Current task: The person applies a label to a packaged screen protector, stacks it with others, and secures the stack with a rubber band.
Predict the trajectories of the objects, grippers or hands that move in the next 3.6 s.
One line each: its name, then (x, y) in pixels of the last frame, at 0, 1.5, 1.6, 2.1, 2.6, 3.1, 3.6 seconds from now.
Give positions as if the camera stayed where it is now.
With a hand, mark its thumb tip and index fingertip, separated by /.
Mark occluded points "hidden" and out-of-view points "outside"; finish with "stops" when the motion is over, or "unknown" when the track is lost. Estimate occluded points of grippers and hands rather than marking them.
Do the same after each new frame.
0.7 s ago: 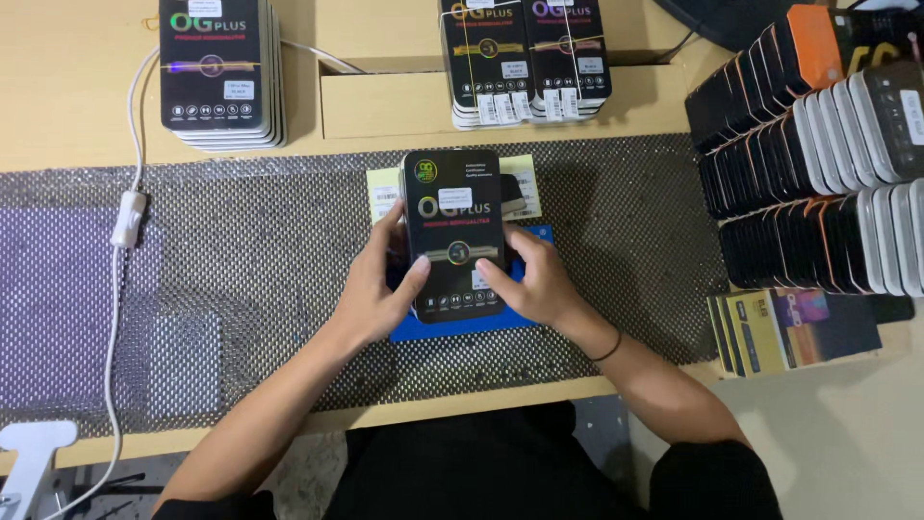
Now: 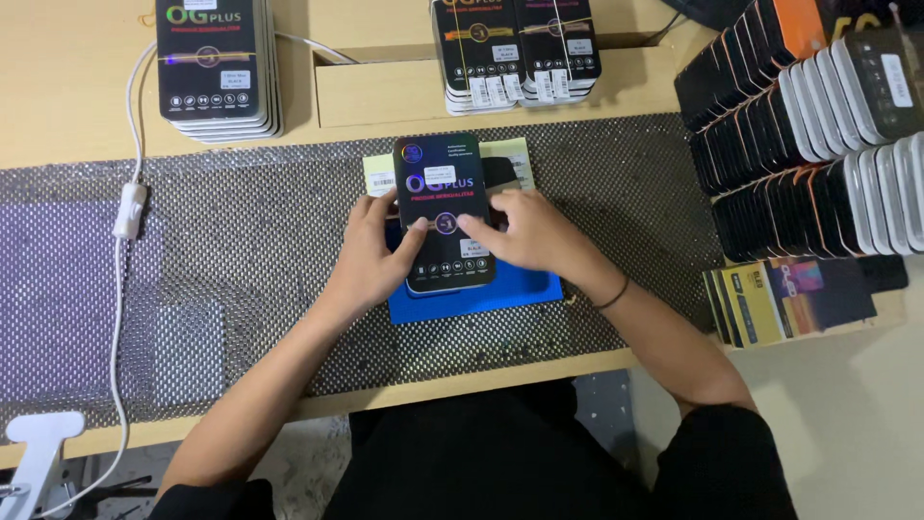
black OG Plus screen protector package with white label: (443, 211) (525, 203) stops
stack of black OG Plus screen protector packages: hidden (443, 216) (444, 216) (447, 212) (385, 185) (310, 175) (320, 184)
left hand: (426, 220)/(399, 191) (410, 223)/(393, 213) (417, 229)/(397, 212) (434, 238)/(400, 202) (367, 212)/(339, 173) (299, 195)/(267, 156) (300, 197)/(282, 168)
right hand: (456, 218)/(490, 237) (512, 193)/(528, 204) (480, 229)/(496, 230) (469, 249)/(497, 261) (474, 240)/(476, 205) (492, 220)/(494, 195) (506, 201)/(510, 177)

